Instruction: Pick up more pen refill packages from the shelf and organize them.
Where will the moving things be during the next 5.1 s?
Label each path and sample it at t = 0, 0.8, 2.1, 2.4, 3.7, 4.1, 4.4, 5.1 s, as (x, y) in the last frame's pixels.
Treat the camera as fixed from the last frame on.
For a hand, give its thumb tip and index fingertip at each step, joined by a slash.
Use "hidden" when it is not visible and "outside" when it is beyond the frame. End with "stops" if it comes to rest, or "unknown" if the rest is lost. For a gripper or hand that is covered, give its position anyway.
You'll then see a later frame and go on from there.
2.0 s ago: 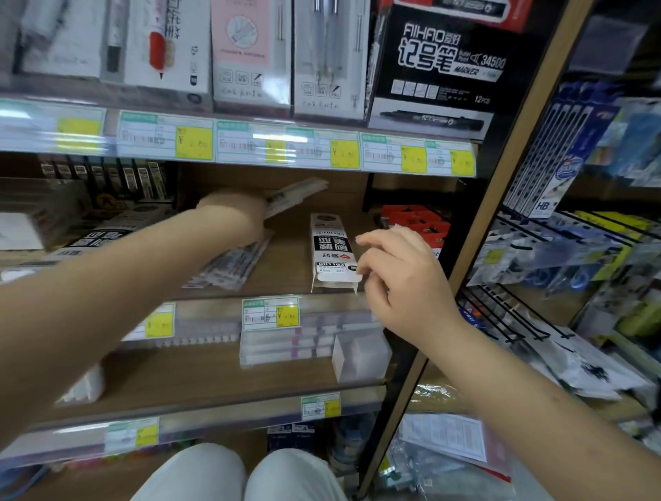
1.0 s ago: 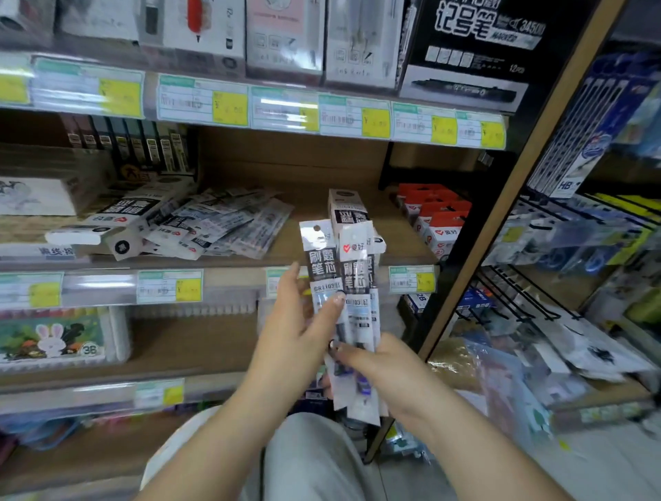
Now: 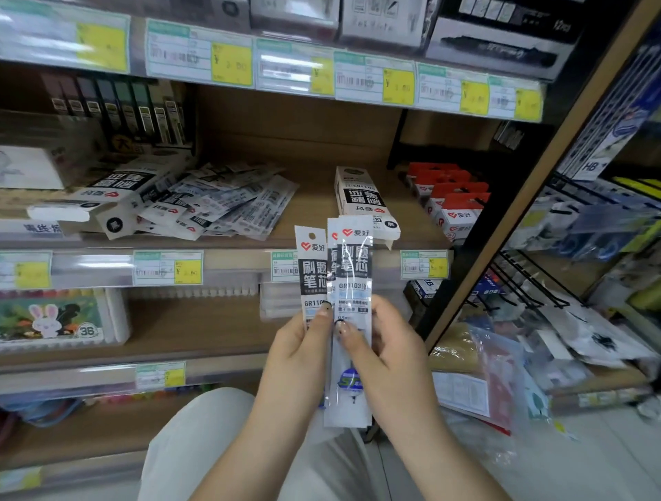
bunch of pen refill packages: (343, 320) (360, 265) (390, 217) (352, 287) (344, 302) (352, 304) (351, 306) (369, 277)
single pen refill package: (265, 207) (273, 193) (281, 259) (279, 281) hidden hidden hidden hidden
left hand: (328, 303)/(360, 306) (283, 208)/(266, 187) (288, 253)/(287, 248) (284, 269)/(286, 252) (327, 273)/(362, 280) (365, 286)/(380, 281) (348, 283)/(369, 280) (343, 240)/(366, 265)
right hand: (338, 321)/(335, 299) (356, 263)/(343, 253) (385, 238)/(375, 226) (352, 304)/(332, 296) (348, 316)/(332, 303) (352, 309)/(336, 302) (366, 324)/(337, 312) (366, 290)/(354, 284)

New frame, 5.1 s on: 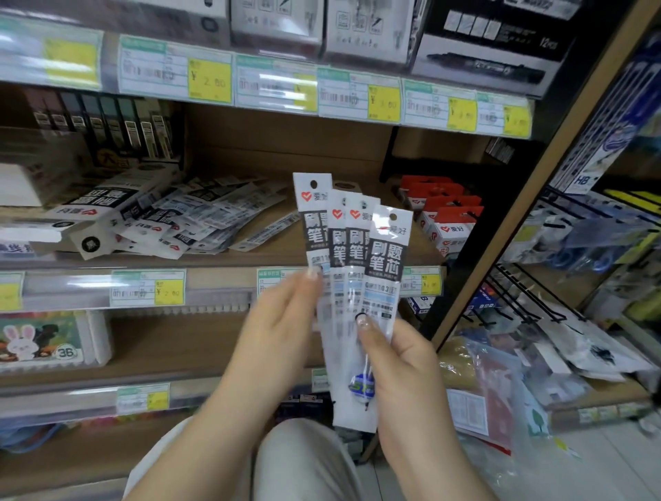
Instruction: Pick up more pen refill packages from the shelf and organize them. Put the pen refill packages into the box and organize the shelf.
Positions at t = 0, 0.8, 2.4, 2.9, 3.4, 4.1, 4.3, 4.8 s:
bunch of pen refill packages: (356, 300) (408, 262) (336, 359) (353, 392) (342, 432) (484, 359) (415, 386) (392, 406)
white and black refill box: (350, 209) (350, 209) (350, 209) (350, 209) (362, 221) (371, 402) (335, 461) (328, 459)
single pen refill package: (266, 231) (290, 190) hidden hidden hidden hidden hidden hidden
left hand: (328, 262)/(353, 287) (242, 188)/(245, 174) (350, 361)/(354, 357) (342, 422)/(362, 426) (344, 252)/(351, 214) (336, 262)/(357, 271) (325, 337)/(329, 350) (337, 423)/(336, 390)
right hand: (354, 312)/(341, 306) (406, 270)/(391, 273) (336, 409)/(322, 380) (316, 395)/(334, 354) (344, 391)/(342, 385) (443, 313)/(422, 267) (341, 346)/(351, 322) (349, 339)/(355, 330)

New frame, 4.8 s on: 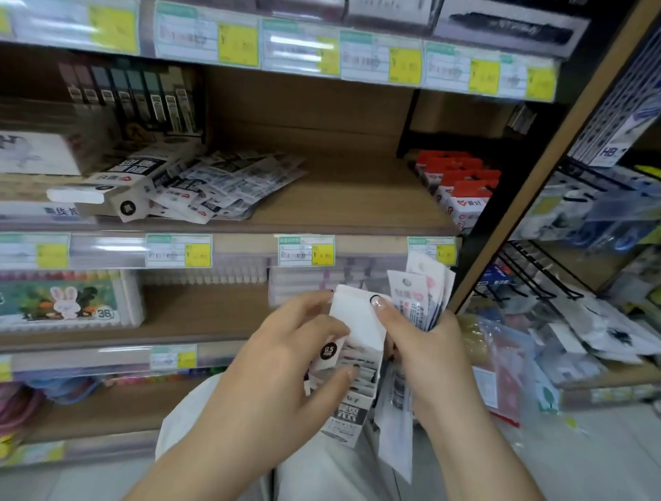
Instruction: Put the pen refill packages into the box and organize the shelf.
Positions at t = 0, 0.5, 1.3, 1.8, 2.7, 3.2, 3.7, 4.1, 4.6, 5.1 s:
bunch of pen refill packages: (406, 356) (404, 357) (502, 295) (437, 279) hidden hidden (417, 266) (372, 287) (367, 314) (372, 320)
white and black refill box: (349, 382) (353, 377) (365, 373) (365, 378) (366, 363) (362, 361) (357, 359) (355, 376) (360, 376) (370, 382)
left hand: (355, 366)/(354, 339) (316, 368)/(338, 354) (380, 394)/(368, 381) (383, 390)/(381, 363) (372, 402)/(354, 379) unknown
right hand: (365, 298)/(372, 287) (365, 295)/(368, 290) (477, 248)/(484, 262) (433, 228)/(439, 219) unknown

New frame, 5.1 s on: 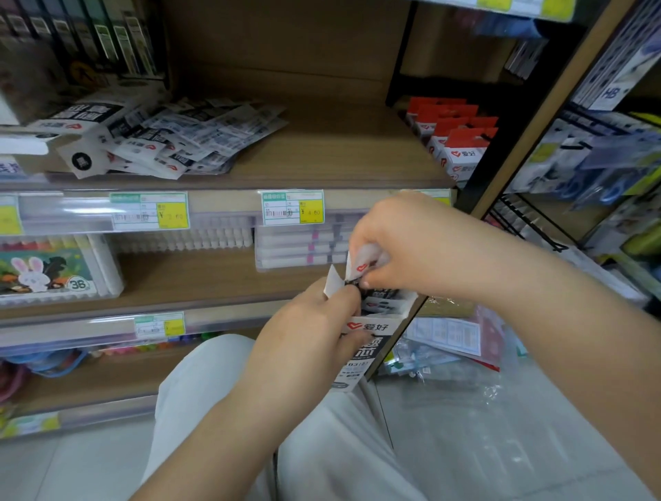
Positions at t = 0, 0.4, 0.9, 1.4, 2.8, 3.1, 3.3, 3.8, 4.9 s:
bunch of pen refill packages: (367, 277) (356, 282) (353, 289) hidden hidden hidden hidden hidden hidden
white and black refill box: (368, 339) (349, 340) (348, 337) (343, 335) (438, 101) (421, 126) (384, 140) (356, 144) (350, 128)
white and black refill box: (93, 125) (93, 125) (93, 125) (93, 125) (93, 125) (93, 125) (93, 125) (93, 125) (89, 98)
left hand: (373, 328)/(356, 317) (351, 330)/(338, 319) (347, 332)/(328, 320) (352, 321)/(337, 308) (410, 127)/(388, 101) (394, 136)/(391, 113) (346, 162)/(363, 119) (220, 144)/(217, 109) (123, 135)/(55, 103)
right hand: (348, 276)/(348, 272) (346, 292)/(354, 299) (351, 274)/(370, 277) (348, 271)/(361, 278) (433, 156)/outside (414, 153)/(429, 68) (393, 161)/(397, 122) (379, 180)/(365, 129) (311, 183)/(300, 175)

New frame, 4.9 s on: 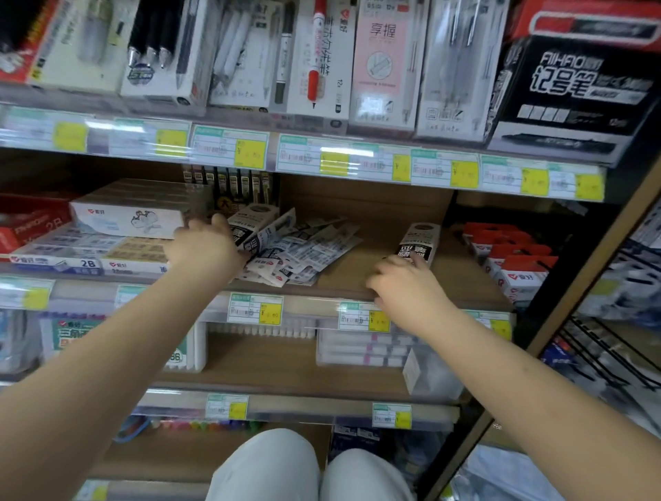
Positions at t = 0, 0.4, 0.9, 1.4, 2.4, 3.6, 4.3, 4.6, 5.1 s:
white and black refill box: (415, 251) (429, 248) (434, 260) stops
white and black refill box: (240, 230) (244, 233) (224, 242) stops
bunch of pen refill packages: hidden hidden (322, 249) (331, 248) (330, 245) (343, 222) (385, 386) (386, 404) (378, 360)
left hand: (248, 249)/(212, 227) (251, 256)/(258, 224) (293, 242)/(287, 245) (325, 247)/(310, 239) (335, 258)/(317, 245) (277, 234)/(300, 218) (373, 317)/(374, 312) (365, 313)/(385, 311) (384, 353)/(394, 344)
right hand: (380, 294)/(371, 286) (383, 280)/(385, 274) (334, 249)/(344, 232) (331, 265)/(330, 258) (346, 261)/(338, 234) (396, 234)/(396, 195) (380, 415)/(356, 373) (371, 410)/(362, 389) (364, 380)/(365, 350)

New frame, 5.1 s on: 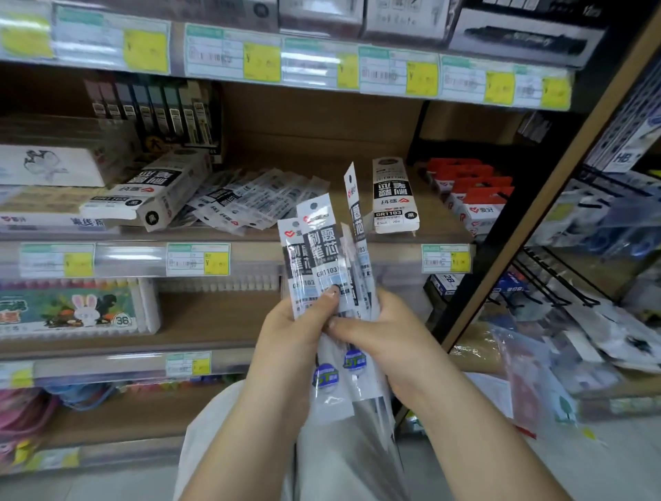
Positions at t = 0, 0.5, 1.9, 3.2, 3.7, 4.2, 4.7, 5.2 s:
bunch of pen refill packages: (333, 300) (318, 311) (326, 310) (346, 300) (341, 316) (341, 315) (351, 322) (322, 285)
left hand: (338, 292)/(350, 283) (309, 290)/(321, 281) (308, 307)/(314, 295) (355, 326)/(351, 300) (333, 324)/(342, 307) (339, 312)/(352, 296) (368, 344)/(377, 316) (328, 294)/(337, 274)
right hand: (319, 321)/(318, 291) (318, 317)/(324, 291) (338, 296)/(332, 271) (340, 279)/(344, 262) (339, 282)/(342, 275) (325, 291)/(335, 278) (384, 265)/(364, 297) (353, 282)/(348, 268)

